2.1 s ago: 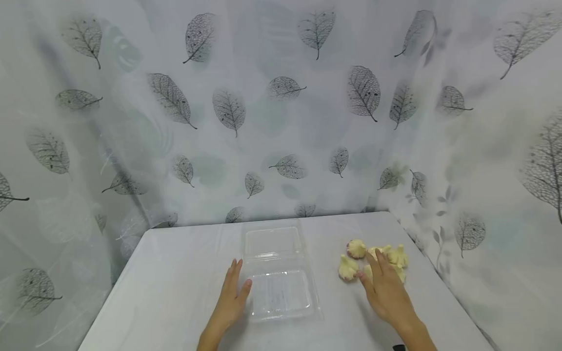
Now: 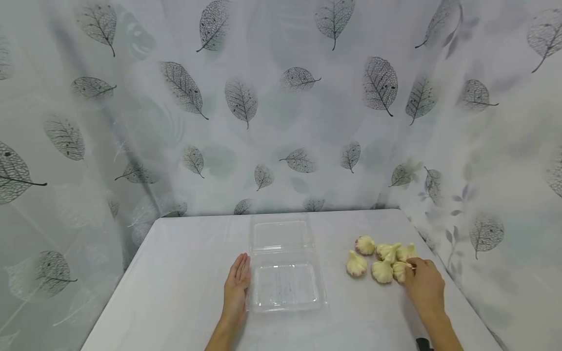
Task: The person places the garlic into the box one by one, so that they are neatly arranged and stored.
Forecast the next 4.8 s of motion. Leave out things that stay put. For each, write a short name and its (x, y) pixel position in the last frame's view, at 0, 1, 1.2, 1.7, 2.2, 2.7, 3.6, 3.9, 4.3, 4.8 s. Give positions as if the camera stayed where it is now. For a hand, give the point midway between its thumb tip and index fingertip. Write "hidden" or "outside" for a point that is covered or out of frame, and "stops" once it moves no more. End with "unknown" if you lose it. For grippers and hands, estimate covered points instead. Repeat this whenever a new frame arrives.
white garlic bulb: (401, 272) (403, 265) (401, 263) (396, 259) (387, 256) (375, 255) (357, 253) (348, 253) (339, 254) (331, 255)
right hand: (412, 265) (416, 261) (414, 258) (409, 254) (401, 250) (387, 250) (370, 247) (361, 245) (353, 247) (343, 249)

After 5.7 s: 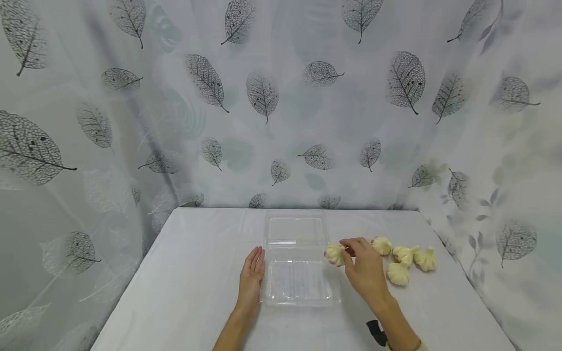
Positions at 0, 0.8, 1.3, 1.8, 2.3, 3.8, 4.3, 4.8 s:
white garlic bulb: (335, 254) (322, 259) (319, 263) stops
right hand: (343, 249) (328, 254) (326, 258) (324, 259) (320, 259) (343, 252) (360, 249) (367, 250)

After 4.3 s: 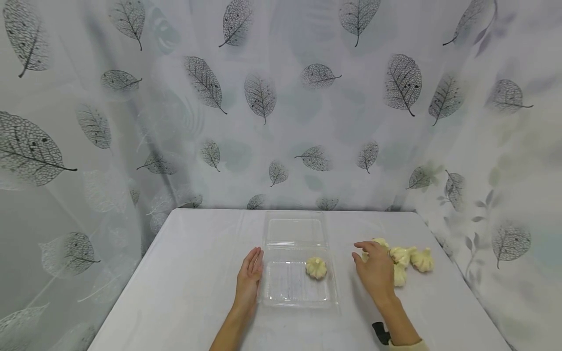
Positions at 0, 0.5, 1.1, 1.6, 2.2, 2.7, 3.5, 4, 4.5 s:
white garlic bulb: (365, 257) (365, 257) (362, 266) (362, 265) (358, 263) (354, 262) (340, 264) (329, 267) (315, 268)
right hand: (357, 250) (365, 251) (367, 253) (369, 253) (368, 251) (362, 249) (350, 251) (339, 253) (325, 255)

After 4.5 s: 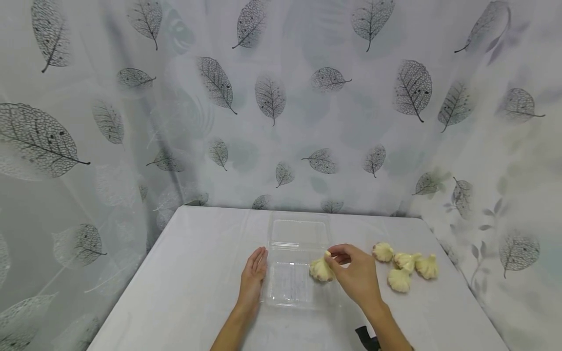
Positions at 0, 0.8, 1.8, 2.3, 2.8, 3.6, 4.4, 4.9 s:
white garlic bulb: (325, 268) (308, 268) (298, 268) stops
right hand: (330, 257) (313, 257) (304, 258) (305, 258) (305, 258) (302, 252) (303, 254) (318, 253)

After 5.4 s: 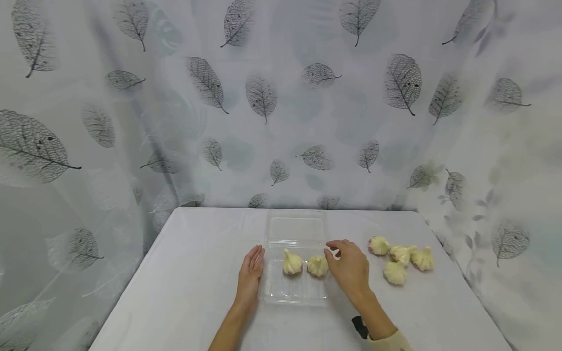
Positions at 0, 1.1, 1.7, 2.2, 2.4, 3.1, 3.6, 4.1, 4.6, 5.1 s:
white garlic bulb: (395, 273) (395, 273) (395, 273) (395, 273) (391, 274) (389, 272) (382, 268) (374, 263) (357, 258) (344, 253)
right hand: (329, 249) (369, 251) (390, 254) (402, 261) (404, 264) (400, 264) (393, 260) (384, 255) (369, 249) (356, 243)

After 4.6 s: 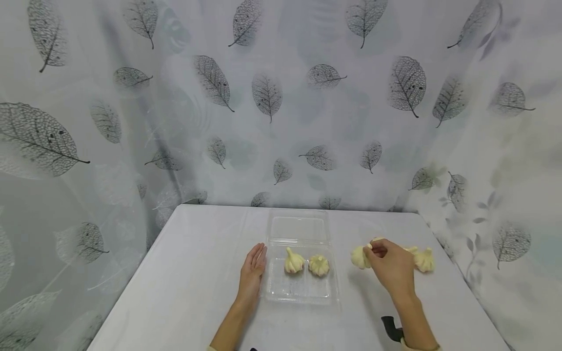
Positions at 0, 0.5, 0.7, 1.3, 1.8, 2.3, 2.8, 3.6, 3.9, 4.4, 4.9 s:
white garlic bulb: (361, 256) (348, 251) (343, 249) (329, 244) (313, 245) (304, 247) (291, 249) (278, 255) (275, 257) stops
right hand: (371, 249) (358, 242) (354, 241) (338, 237) (320, 238) (310, 239) (297, 241) (284, 246) (281, 247) stops

